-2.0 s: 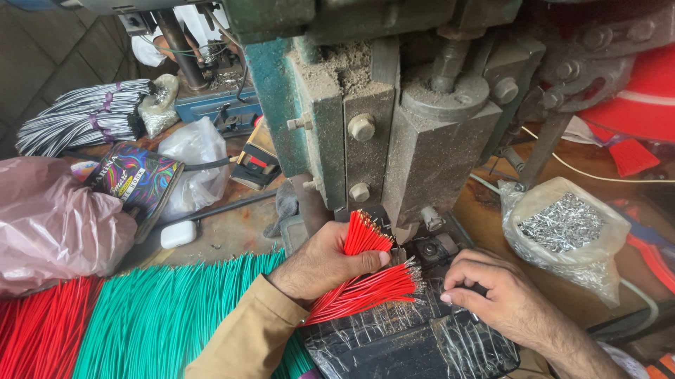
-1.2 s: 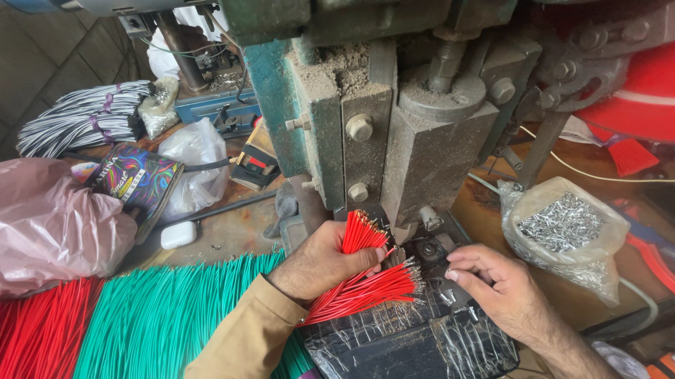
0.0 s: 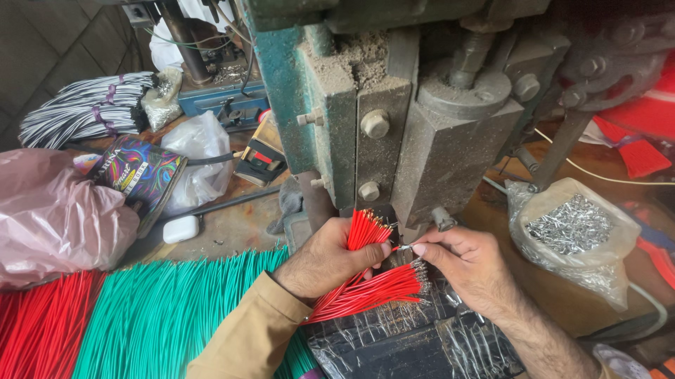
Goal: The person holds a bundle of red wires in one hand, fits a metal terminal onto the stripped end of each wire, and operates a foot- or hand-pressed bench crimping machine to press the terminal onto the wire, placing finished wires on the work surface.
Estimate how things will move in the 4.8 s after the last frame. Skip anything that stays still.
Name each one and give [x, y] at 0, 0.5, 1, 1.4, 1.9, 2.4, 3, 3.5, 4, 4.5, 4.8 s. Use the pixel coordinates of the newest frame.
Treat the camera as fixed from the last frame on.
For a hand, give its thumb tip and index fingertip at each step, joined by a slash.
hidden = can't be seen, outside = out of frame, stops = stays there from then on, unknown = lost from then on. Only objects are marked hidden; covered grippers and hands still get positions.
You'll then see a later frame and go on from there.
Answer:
small metal terminal: [407, 247] [405, 248] [417, 265] hidden hidden hidden hidden hidden hidden hidden hidden
small metal terminal: hidden hidden hidden [453, 294] [415, 245] [407, 246] hidden hidden hidden hidden hidden
small metal terminal: hidden hidden hidden hidden hidden hidden hidden [448, 294] [452, 271] [411, 247] [405, 249]
left hand: [388, 251]/[383, 255] [392, 253]/[388, 254] [397, 268]/[392, 255] [391, 257]/[391, 256] [389, 254]/[387, 260] [388, 251]/[387, 257] [395, 273]/[389, 259] [394, 261]/[393, 255] [396, 262]/[393, 253] [386, 254]/[384, 257] [385, 255]/[384, 257]
right hand: [423, 250]/[417, 245] [418, 249]/[413, 247] [435, 266]/[426, 257] [458, 298]/[457, 283] [438, 253]/[427, 244] [418, 249]/[413, 246] [440, 274]/[433, 265] [452, 299]/[453, 286] [453, 276]/[459, 268] [424, 249]/[417, 245] [419, 251]/[413, 246]

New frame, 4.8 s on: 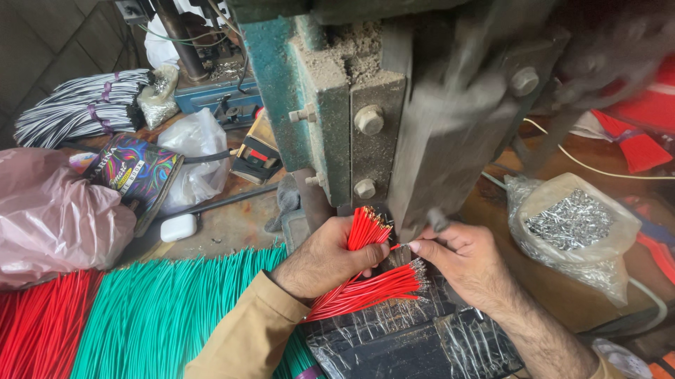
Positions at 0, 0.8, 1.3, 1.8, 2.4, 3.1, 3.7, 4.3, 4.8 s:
small metal terminal: hidden [468, 291] [411, 242] [407, 249] hidden hidden hidden hidden hidden
small metal terminal: hidden hidden hidden hidden hidden [456, 287] [413, 242] [403, 245] hidden
right hand: [418, 247]/[412, 243] [475, 294]/[475, 289] [424, 246]/[418, 239] [417, 249]/[412, 246] [469, 292]/[460, 277] [464, 291]/[458, 282] [423, 243]/[416, 237] [416, 246]/[411, 244] [436, 330]/[428, 315]

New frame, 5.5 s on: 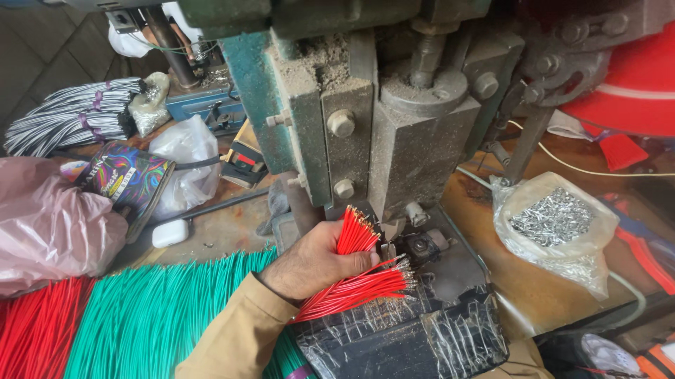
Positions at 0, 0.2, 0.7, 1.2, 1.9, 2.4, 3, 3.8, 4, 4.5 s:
handful of metal terminals: hidden hidden hidden hidden hidden hidden [471, 299] [453, 308] stops
small metal terminal: hidden hidden hidden hidden hidden hidden hidden hidden [441, 282] [413, 242]
right hand: [423, 368]/[414, 350] [422, 371]/[413, 353] outside/[412, 359] [432, 374]/[422, 352] [530, 249]/[523, 236] [564, 219]/[557, 209] [482, 296]/[465, 290] [456, 282]/[449, 276] [448, 283]/[449, 279] [428, 250]/[421, 242]

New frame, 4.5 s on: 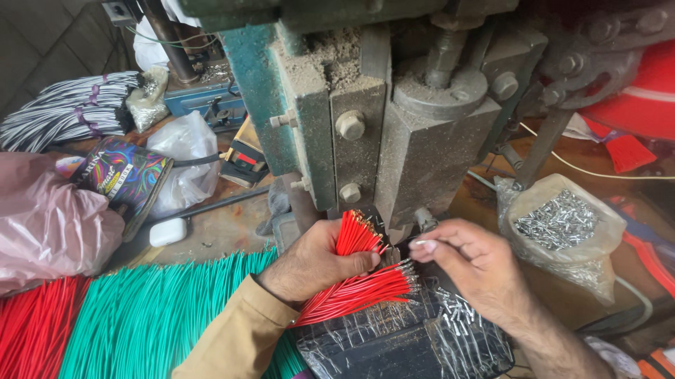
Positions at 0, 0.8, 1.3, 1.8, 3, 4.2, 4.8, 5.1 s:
small metal terminal: [416, 243] [392, 247] hidden hidden hidden hidden hidden hidden
small metal terminal: hidden hidden [440, 289] [448, 255] hidden hidden hidden hidden
right hand: [431, 251]/[424, 244] [405, 249]/[399, 246] [446, 294]/[443, 282] [452, 257]/[447, 251] [437, 278]/[434, 269] [414, 246]/[406, 239] [408, 250]/[403, 246] [442, 277]/[437, 268]

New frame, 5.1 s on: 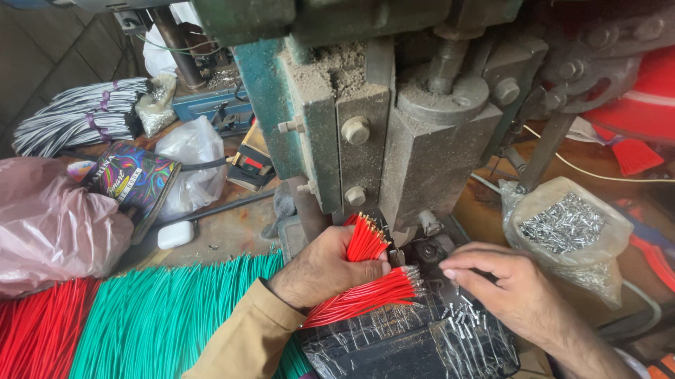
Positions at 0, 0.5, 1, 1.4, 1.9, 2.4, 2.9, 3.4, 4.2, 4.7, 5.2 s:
small metal terminal: hidden [433, 250] [401, 250] [397, 251] hidden hidden hidden hidden hidden hidden hidden
small metal terminal: hidden hidden hidden hidden hidden [435, 251] [401, 250] [412, 267] hidden hidden hidden
small metal terminal: hidden hidden hidden hidden hidden hidden hidden hidden [406, 247] [399, 250] [408, 266]
left hand: [388, 270]/[383, 265] [386, 260]/[381, 256] [383, 256]/[380, 260] [382, 257]/[376, 261] [384, 260]/[381, 265] [383, 259]/[381, 259] [382, 257]/[380, 260] [388, 268]/[385, 263] [380, 260]/[382, 257] [384, 255]/[378, 258] [391, 267]/[387, 263]
right hand: [447, 280]/[442, 271] [445, 257]/[435, 248] [413, 251]/[408, 249] [411, 252]/[407, 248] [467, 304]/[456, 290] [448, 261]/[438, 249] [414, 253]/[410, 249] [432, 271]/[421, 261] [420, 251]/[414, 243] [413, 251]/[408, 247] [427, 274]/[418, 266]

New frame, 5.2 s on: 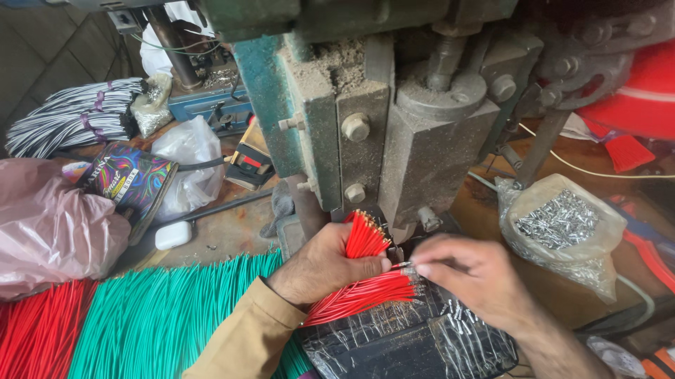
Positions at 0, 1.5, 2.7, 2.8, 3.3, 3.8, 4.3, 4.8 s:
small metal terminal: hidden hidden hidden hidden [434, 246] [401, 249] [398, 248] hidden
left hand: [390, 265]/[385, 261] [379, 258]/[380, 255] [386, 258]/[385, 259] [385, 260]/[383, 257] [386, 257]/[384, 255] [385, 254]/[381, 256] [382, 253]/[379, 258] [386, 265]/[388, 258]
right hand: [425, 271]/[416, 264] [433, 251]/[427, 242] [463, 284]/[460, 268] [462, 284]/[461, 272] [446, 251]/[438, 239] [415, 252]/[408, 248] [412, 254]/[406, 249] [445, 276]/[450, 265]

